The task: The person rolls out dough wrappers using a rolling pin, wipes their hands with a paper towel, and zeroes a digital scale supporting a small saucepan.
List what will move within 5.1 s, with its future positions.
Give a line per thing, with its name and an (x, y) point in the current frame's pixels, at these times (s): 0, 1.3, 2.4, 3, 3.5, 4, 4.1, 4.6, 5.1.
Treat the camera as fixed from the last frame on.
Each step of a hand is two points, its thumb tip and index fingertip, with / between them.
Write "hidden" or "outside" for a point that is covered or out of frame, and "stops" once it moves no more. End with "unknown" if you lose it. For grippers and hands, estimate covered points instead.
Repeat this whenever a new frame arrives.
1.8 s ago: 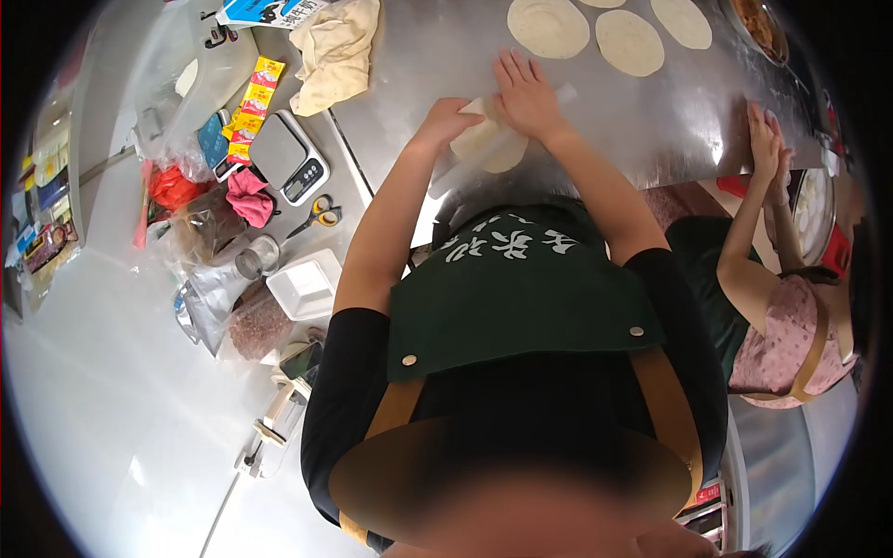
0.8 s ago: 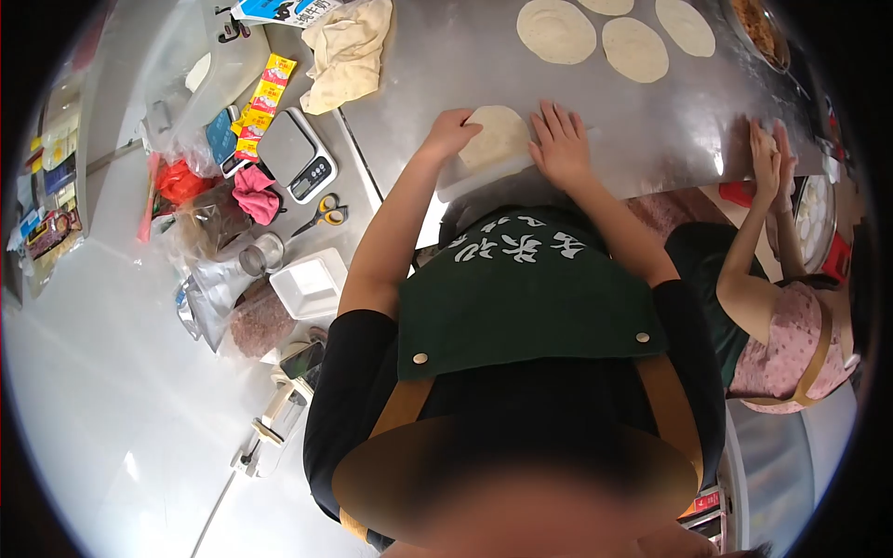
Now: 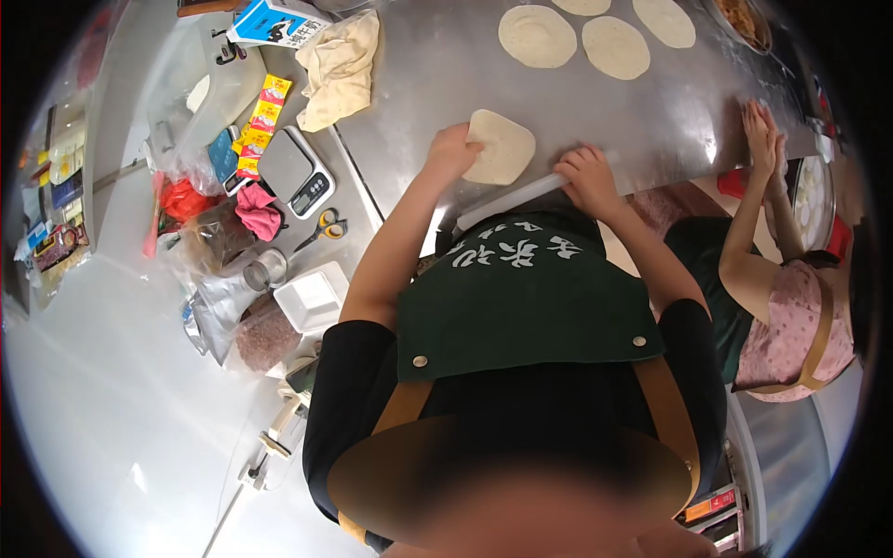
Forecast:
round dough wrapper: (500, 146) (488, 151) (484, 147) (482, 139) (476, 138) (488, 135) (480, 134) (469, 134) (472, 138)
white rolling pin: (527, 193) (523, 194) (513, 173) (500, 163) (493, 154) (527, 184) (525, 179) (496, 153) (494, 153)
left hand: (478, 148)/(479, 137) (473, 147)/(470, 139) (479, 141)/(474, 132) (455, 140)/(458, 135) (468, 124)/(470, 120) (479, 133)/(478, 123) (465, 144)/(462, 131) (460, 122)/(459, 122) (469, 130)/(465, 120)
right hand: (566, 185)/(559, 170) (561, 187)/(554, 171) (535, 167)/(529, 144) (524, 154)/(518, 133) (499, 114)/(498, 85) (568, 178)/(562, 161) (568, 173)/(565, 156) (504, 125)/(505, 102) (498, 117)/(495, 86)

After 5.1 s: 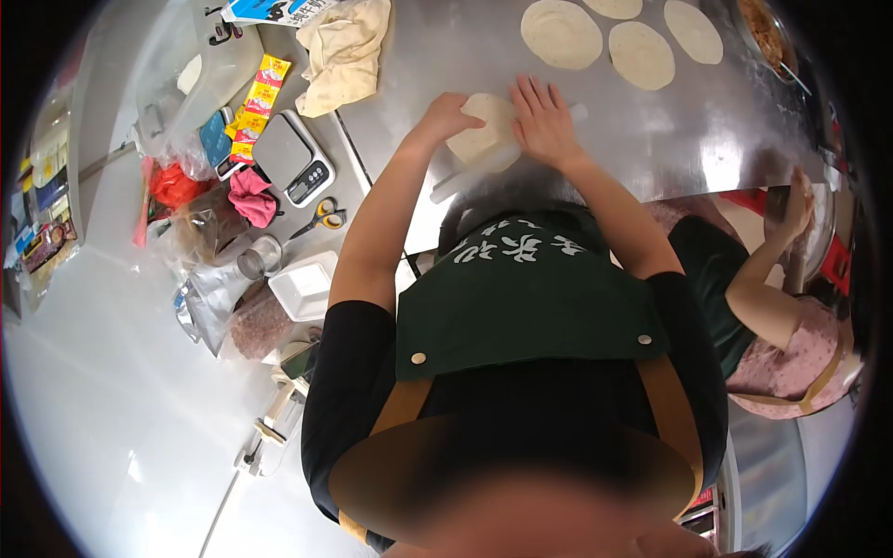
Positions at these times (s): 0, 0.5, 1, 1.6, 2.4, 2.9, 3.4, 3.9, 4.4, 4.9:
round dough wrapper: (484, 133) (496, 139) (485, 135) (483, 136) (483, 138) (484, 139) (485, 137) (514, 133) (661, 82) (649, 61)
white rolling pin: (508, 152) (536, 188) (507, 171) (500, 149) (499, 170) (503, 163) (542, 215) (575, 224) (626, 211) (631, 202)
left hand: (481, 125)/(477, 113) (487, 138)/(484, 124) (470, 131)/(469, 125) (478, 120)/(474, 115) (461, 127)/(466, 120) (464, 131)/(465, 125) (479, 145)/(471, 140) (514, 129)/(508, 125) (660, 74)/(642, 65) (550, 93)/(549, 90)
right hand: (515, 115)/(514, 82) (561, 175)/(555, 156) (526, 145)/(521, 123) (499, 106)/(497, 76) (530, 148)/(526, 126) (517, 129)/(518, 97) (569, 196)/(567, 180) (601, 224)/(607, 208) (626, 240)/(637, 227) (633, 226)/(644, 215)

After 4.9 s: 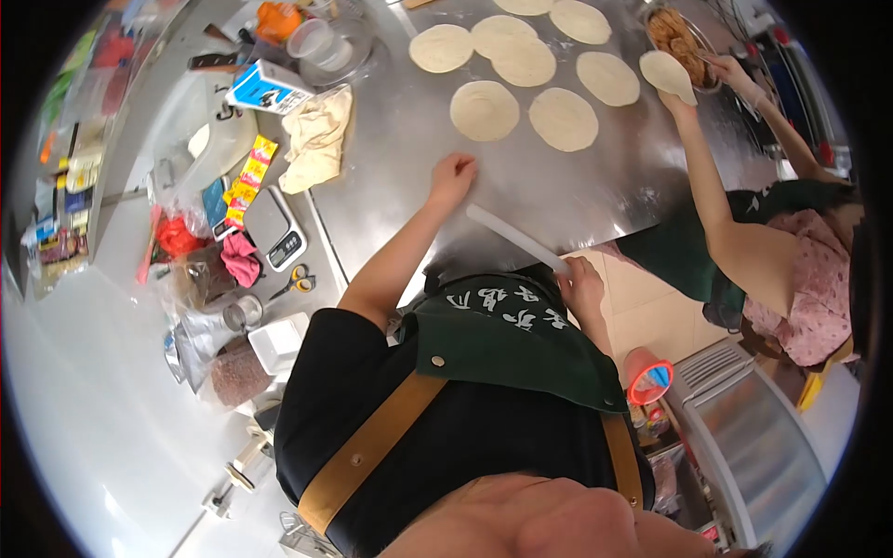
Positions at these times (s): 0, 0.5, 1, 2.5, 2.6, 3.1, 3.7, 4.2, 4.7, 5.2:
white rolling pin: (523, 241) (426, 172) (376, 64) stops
left hand: (473, 165)/(473, 163) (378, 253)/(380, 249) (356, 247)/(356, 243) (384, 300)/(381, 284) (379, 295)/(376, 281) (401, 345)/(409, 338) (533, 338)/(532, 330) (547, 353)/(548, 346) (552, 366)/(553, 362) (638, 519)/(639, 517)
right hand: (559, 273)/(569, 261) (469, 200)/(469, 183) (391, 90)/(400, 67) (481, 248)/(484, 234) (485, 223)/(485, 202) (461, 278)/(466, 260) (584, 398)/(597, 394) (559, 422)/(566, 421) (556, 417)/(565, 418) (599, 546)/(608, 552)

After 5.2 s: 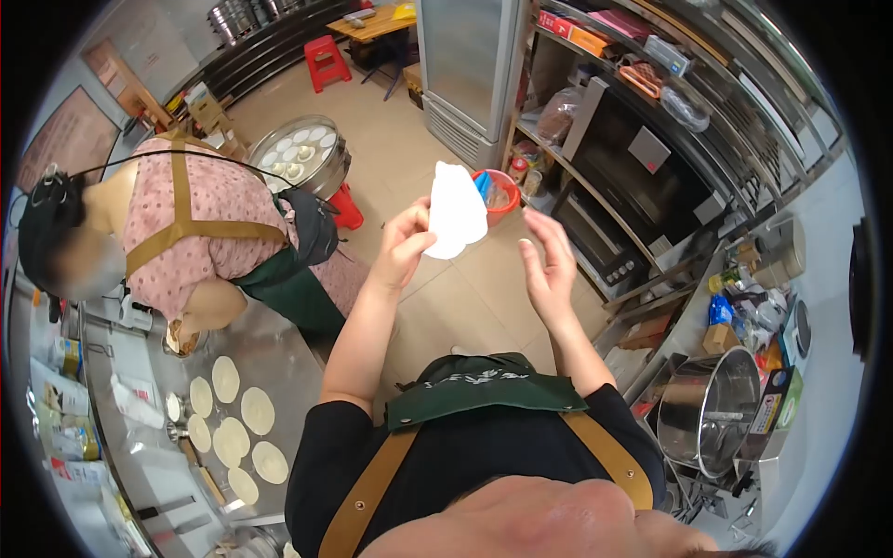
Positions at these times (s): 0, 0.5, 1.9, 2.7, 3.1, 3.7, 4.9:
white paper towel: (455, 211) (487, 238) (410, 510) (737, 242) (633, 302) hidden (571, 394)
left hand: (433, 242)/(431, 241) (490, 286)/(485, 281) (458, 354)/(462, 352) (583, 297)/(584, 296) (566, 299)/(565, 300) (535, 303)/(533, 304) (565, 359)/(567, 363)
right hand: (524, 242)/(527, 217) (493, 248)/(480, 232) (402, 557)/(365, 557) (740, 258)/(747, 226) (710, 305)/(700, 285) (651, 321)/(640, 316) (598, 436)/(577, 421)

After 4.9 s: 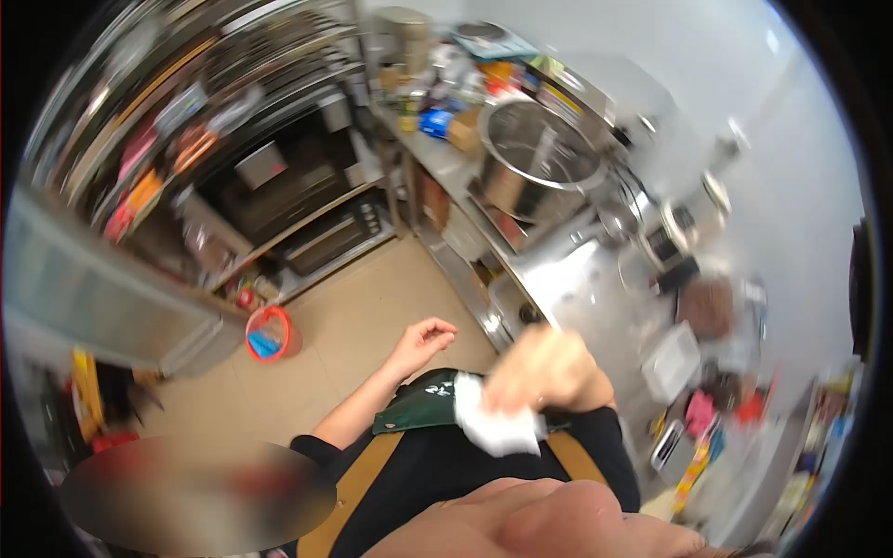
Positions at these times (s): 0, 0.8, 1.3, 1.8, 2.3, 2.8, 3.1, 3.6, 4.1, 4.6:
white paper towel: (495, 418) (482, 347) hidden hidden hidden hidden hidden hidden hidden hidden
white digital scale with steel top: (671, 451) (671, 451) (671, 451) (671, 451) (671, 451) (673, 453) (677, 459) (612, 325) (613, 312) (611, 315)
small steel saucepan with whisk: (619, 212) (619, 212) (619, 212) (619, 212) (619, 212) (619, 212) (619, 212) (619, 212) (619, 221) (623, 247)
left hand: (450, 336)/(454, 332) (485, 339)/(491, 339) (484, 335)/(489, 344) (542, 380)/(517, 383) (570, 334)/(558, 339) (562, 341)/(557, 335) (559, 350)/(553, 344) (534, 317)/(530, 311) (593, 244)/(591, 223) (589, 258)/(586, 246)
right hand: (545, 398)/(524, 412) (618, 385)/(616, 381) (571, 411)/(570, 406) (629, 430)/(625, 429) (676, 409)/(668, 425) (677, 456)/(665, 470) (678, 469)/(677, 473) (625, 328)/(622, 330) (624, 331)/(632, 342) (603, 396)/(604, 399)

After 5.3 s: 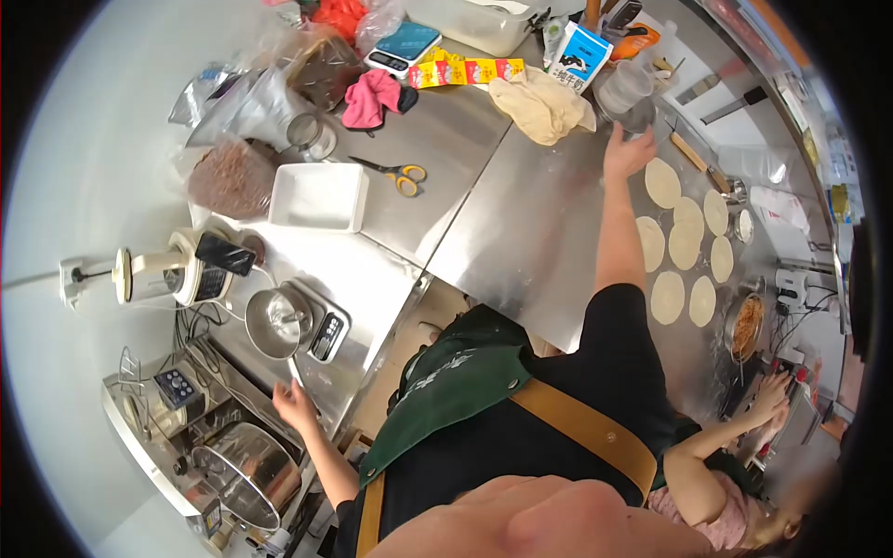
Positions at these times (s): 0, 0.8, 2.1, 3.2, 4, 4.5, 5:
clear plastic measuring cup: (625, 92) (632, 83) (480, 198) (452, 216) (444, 223) stops
left hand: (292, 381)/(278, 384) (360, 389)/(355, 386) (359, 347)/(350, 349) (364, 343)/(353, 344) stops
right hand: (620, 124)/(647, 124) (637, 87)/(649, 93) (507, 213)/(514, 207) (477, 229)/(485, 223) (468, 236)/(474, 231) stops

